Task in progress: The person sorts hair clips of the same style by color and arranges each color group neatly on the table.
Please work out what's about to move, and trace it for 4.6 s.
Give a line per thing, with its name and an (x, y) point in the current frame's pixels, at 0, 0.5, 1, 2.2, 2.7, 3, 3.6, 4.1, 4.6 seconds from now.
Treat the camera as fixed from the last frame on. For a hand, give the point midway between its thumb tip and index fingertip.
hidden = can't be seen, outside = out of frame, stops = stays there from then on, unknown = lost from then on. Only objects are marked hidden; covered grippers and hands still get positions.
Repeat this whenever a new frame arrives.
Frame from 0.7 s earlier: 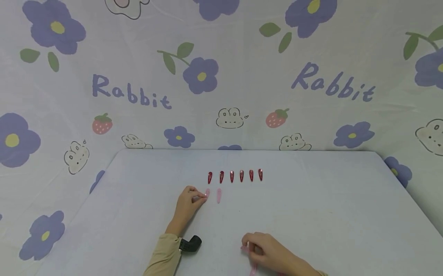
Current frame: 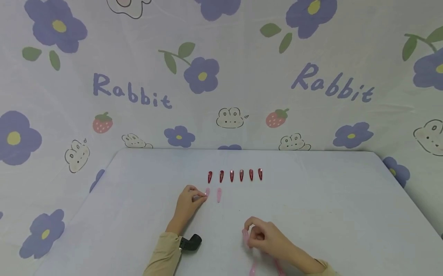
pink hair clip: (246, 237) (244, 205) (236, 194) (232, 193) stops
right hand: (248, 227) (246, 198) (239, 187) (236, 187) (236, 187) (236, 188) (241, 191) (247, 199) (250, 222)

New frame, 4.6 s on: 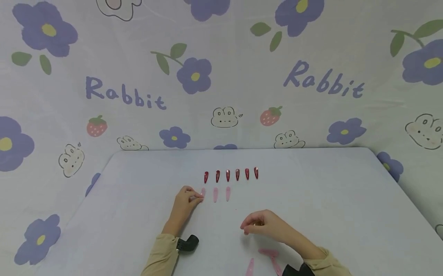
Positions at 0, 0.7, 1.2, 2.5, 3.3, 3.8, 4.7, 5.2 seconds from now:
pink hair clip: (250, 268) (250, 268) (250, 268) (244, 264) (246, 244) (246, 217) (238, 195) (238, 191)
right hand: (245, 220) (248, 243) (248, 252) (243, 252) (244, 230) (246, 207) (241, 187) (241, 185)

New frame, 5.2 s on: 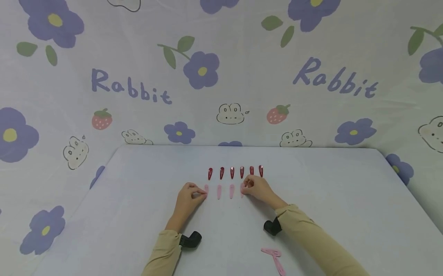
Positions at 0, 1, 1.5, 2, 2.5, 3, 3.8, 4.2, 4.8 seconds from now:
right hand: (245, 183) (246, 186) (244, 186) (244, 186) (246, 186) (252, 190) (266, 219) (273, 238) (275, 243)

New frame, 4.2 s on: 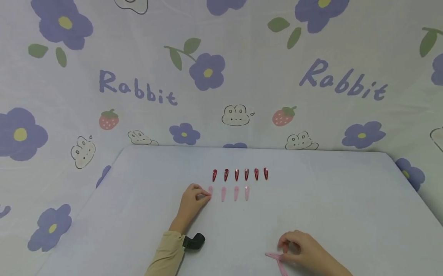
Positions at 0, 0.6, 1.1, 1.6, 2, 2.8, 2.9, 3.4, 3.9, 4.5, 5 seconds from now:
pink hair clip: (274, 255) (275, 256) (277, 255) (279, 252) (281, 249) (281, 248) (281, 246) (278, 236) (268, 213) (260, 194) (258, 192)
right hand: (278, 242) (280, 247) (280, 246) (281, 240) (280, 233) (281, 233) (280, 232) (276, 224) (268, 203) (263, 187) (260, 185)

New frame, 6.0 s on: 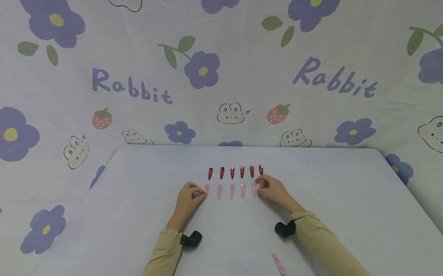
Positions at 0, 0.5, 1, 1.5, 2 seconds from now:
right hand: (258, 182) (259, 185) (264, 198) (271, 231) (272, 245)

